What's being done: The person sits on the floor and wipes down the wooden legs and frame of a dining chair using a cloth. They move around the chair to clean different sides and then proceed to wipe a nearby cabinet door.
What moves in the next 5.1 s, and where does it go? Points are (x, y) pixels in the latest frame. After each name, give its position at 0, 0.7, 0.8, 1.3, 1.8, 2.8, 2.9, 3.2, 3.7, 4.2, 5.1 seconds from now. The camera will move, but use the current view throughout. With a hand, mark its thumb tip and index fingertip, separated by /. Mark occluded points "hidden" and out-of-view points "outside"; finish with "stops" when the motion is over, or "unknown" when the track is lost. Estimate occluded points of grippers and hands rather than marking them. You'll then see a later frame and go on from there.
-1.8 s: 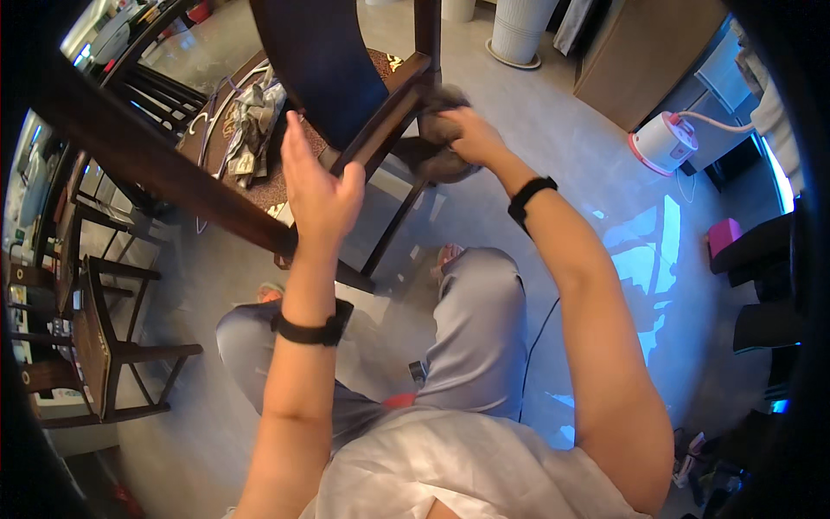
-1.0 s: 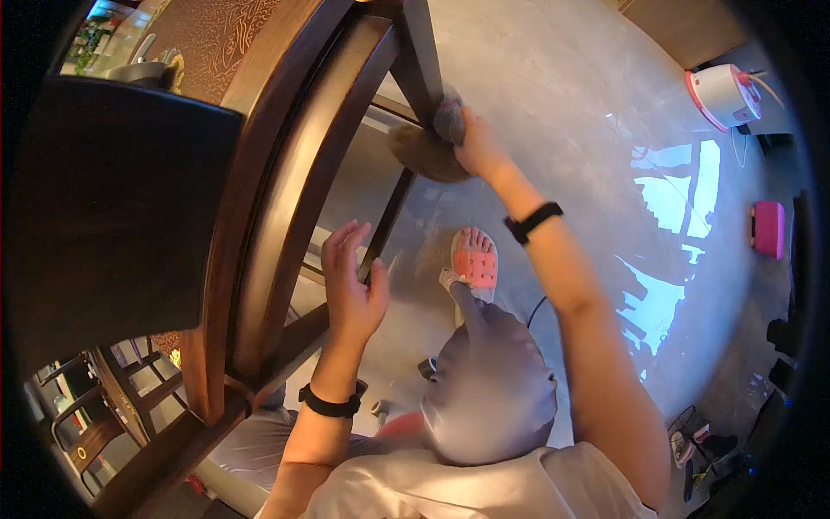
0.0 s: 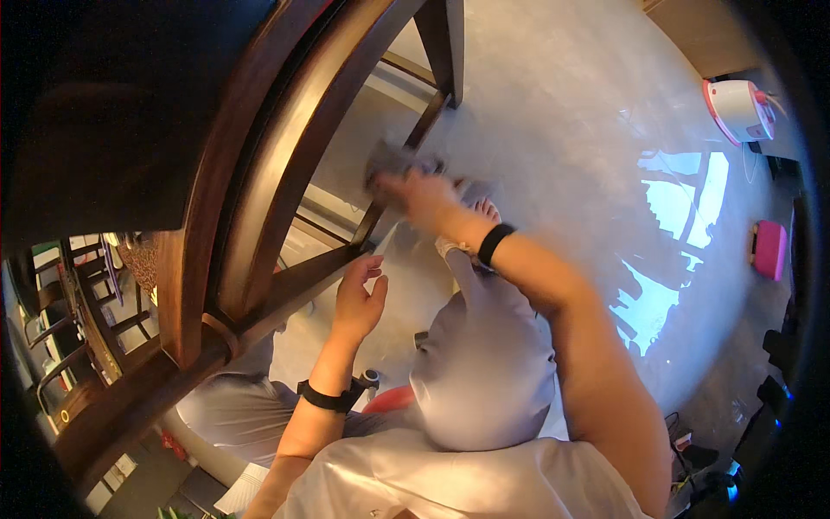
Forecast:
grey-brown cleaning cloth: (399, 171) (396, 171) (385, 211) (481, 143) (400, 296) (398, 267) (366, 257) (390, 246) (436, 89) (280, 198) (467, 47)
left hand: (381, 278)/(378, 258) (386, 276)/(380, 255) (388, 279)/(382, 257) (378, 309)/(371, 283) (285, 355)/(273, 320) (215, 330)/(200, 290) (220, 335)/(199, 292) (249, 339)/(204, 285) (244, 324)/(185, 282) (227, 313)/(172, 310) (129, 112)/(118, 140)
right hand: (412, 207)/(381, 180) (414, 207)/(387, 181) (406, 229)/(373, 210) (505, 160)/(479, 117) (444, 296)/(378, 269) (397, 252)/(428, 205) (365, 254)/(403, 204) (366, 244)/(399, 213) (417, 68)/(441, 19) (300, 231)/(248, 135) (463, 49)/outside

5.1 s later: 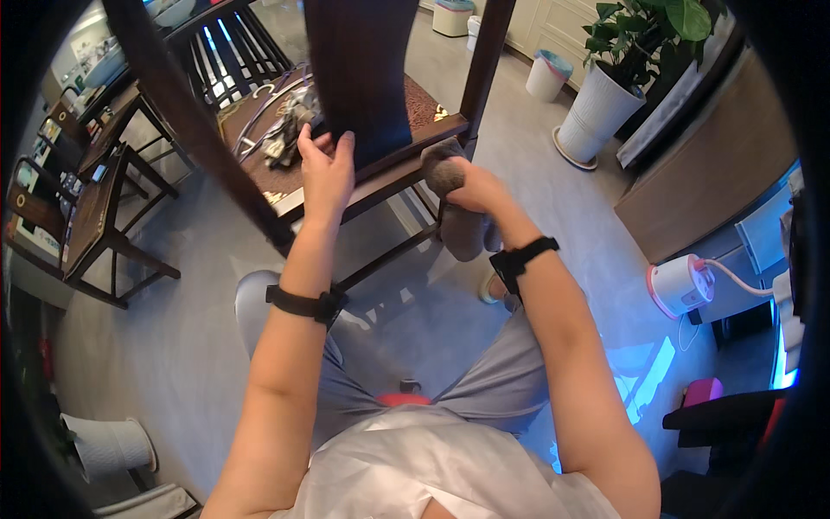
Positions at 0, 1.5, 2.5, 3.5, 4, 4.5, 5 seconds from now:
grey-brown cleaning cloth: (454, 195) (478, 101) (424, 120) (370, 104) (382, 149) (413, 208) (390, 179)
left hand: (349, 132)/(313, 128) (339, 147)/(283, 145) (449, 132)/(434, 128) (475, 193)/(459, 199) (457, 230)/(449, 242) (451, 231)/(444, 242) (463, 217)/(439, 233)
right hand: (451, 194)/(452, 159) (478, 92)/(460, 87) (426, 127)/(416, 117) (361, 78)/(353, 85) (370, 132)/(366, 137) (431, 217)/(408, 217) (399, 179)/(379, 176)

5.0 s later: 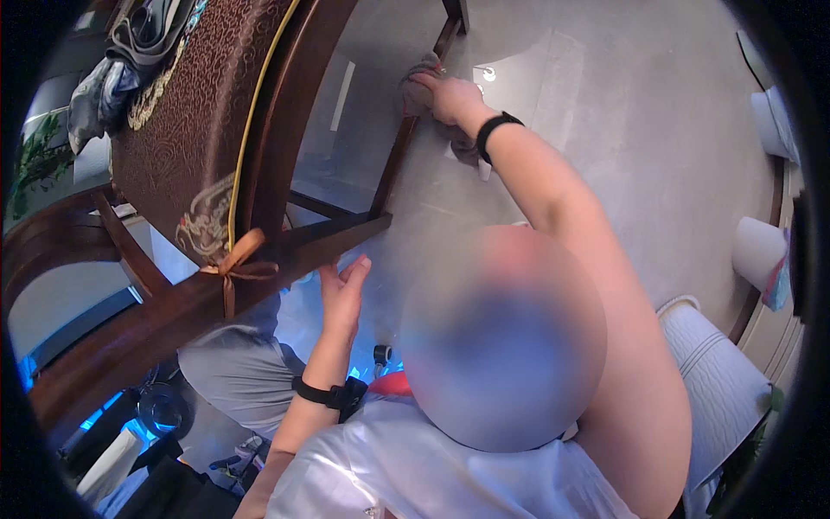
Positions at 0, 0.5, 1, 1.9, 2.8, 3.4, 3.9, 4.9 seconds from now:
grey-brown cleaning cloth: (425, 93) (385, 179) (339, 229) (327, 302) (237, 256) (250, 256) (269, 260) (350, 229)
left hand: (365, 263)/(336, 240) (341, 294)/(302, 268) (307, 293)/(273, 267) (240, 314)/(219, 289) (179, 240)/(164, 218) (164, 242)/(147, 219) (169, 260)/(150, 231) (257, 269)/(245, 237)
right hand: (437, 104)/(417, 77) (388, 221)/(374, 180) (371, 267)/(319, 209) (341, 322)/(322, 275) (260, 289)/(229, 239) (257, 273)/(239, 245) (283, 279)/(266, 247) (340, 227)/(383, 223)

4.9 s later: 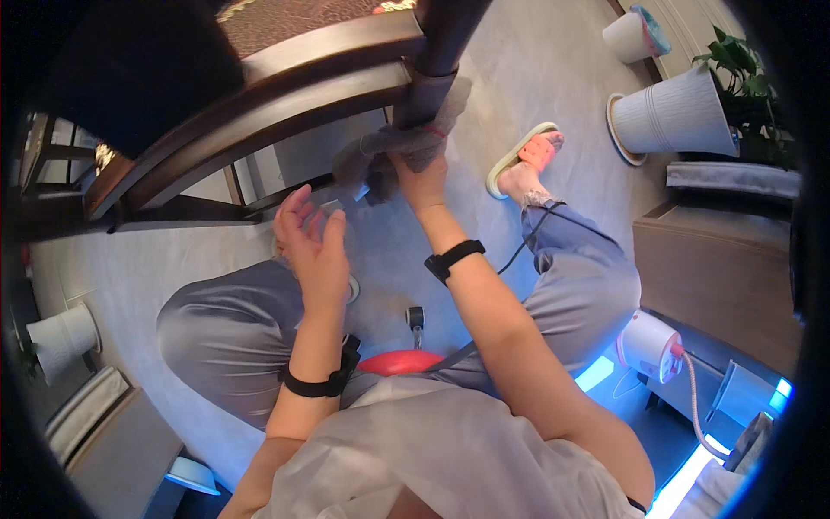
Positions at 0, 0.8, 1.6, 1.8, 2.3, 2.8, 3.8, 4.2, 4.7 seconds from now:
grey-brown cleaning cloth: (396, 149) (479, 141) (730, 74) (715, 160) (343, 484) (302, 399) (223, 426) (231, 405) (116, 371)
left hand: (337, 214)/(307, 190) (339, 211)/(323, 184) (316, 293)/(284, 268) (366, 343)/(340, 315) (423, 498)/(346, 399) (233, 516)/(139, 435) (256, 496)/(232, 494) (237, 473)/(213, 463) (180, 476)/(160, 472)
right hand: (388, 150)/(421, 125) (459, 148)/(485, 127) (735, 90)/(745, 71) unknown

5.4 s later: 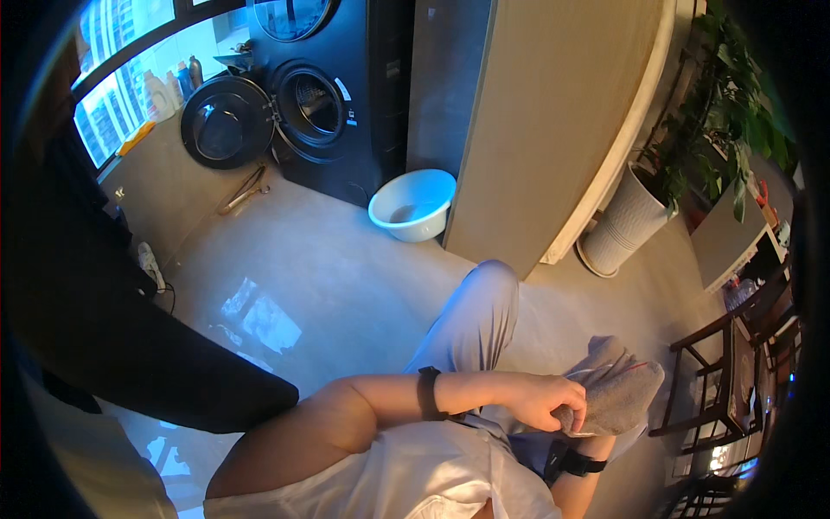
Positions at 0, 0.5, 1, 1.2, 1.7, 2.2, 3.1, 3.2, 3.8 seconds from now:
grey-brown cleaning cloth: (612, 387) (618, 268) (629, 31) (556, 66) (523, 195) (564, 38) outside (507, 8) outside
left hand: (555, 428)/(572, 430) (535, 264)/(549, 248) (482, 120)/(475, 115) (445, 119)/(446, 124) (457, 121)/(456, 129) (451, 124)/(461, 136) (471, 120)/(476, 125) (474, 118)/(471, 117) (503, 151)/(469, 119)
right hand: (607, 386)/(605, 373) (640, 249)/(641, 233) outside (505, 80)/(506, 49) (526, 189)/(520, 171) outside outside (506, 36)/(498, 4) outside

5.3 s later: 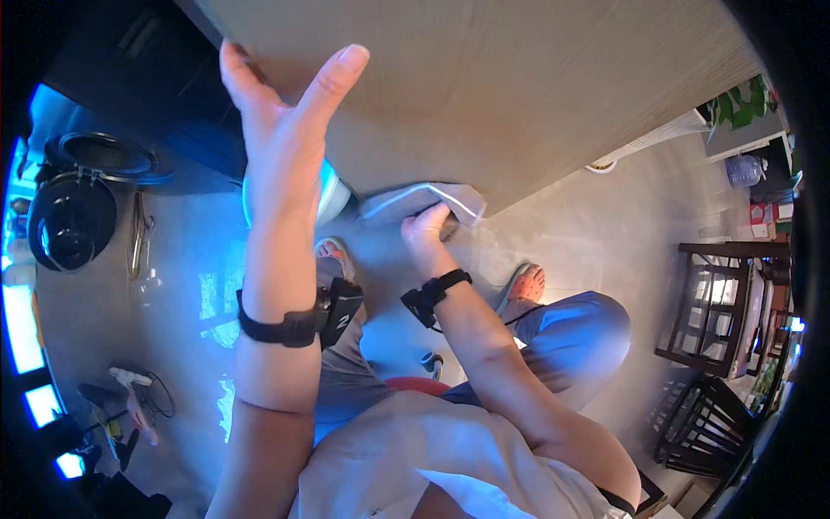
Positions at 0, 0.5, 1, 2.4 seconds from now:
grey-brown cleaning cloth: (425, 208) (481, 132) (430, 212) (667, 108)
left hand: (361, 58)/(247, 28) (259, 38)/(255, 10) (170, 87)/(241, 25) (480, 181)/(416, 97)
right hand: (456, 190)/(434, 177) (376, 168)/(380, 126) (413, 223)/(407, 207) (711, 114)/(714, 80)

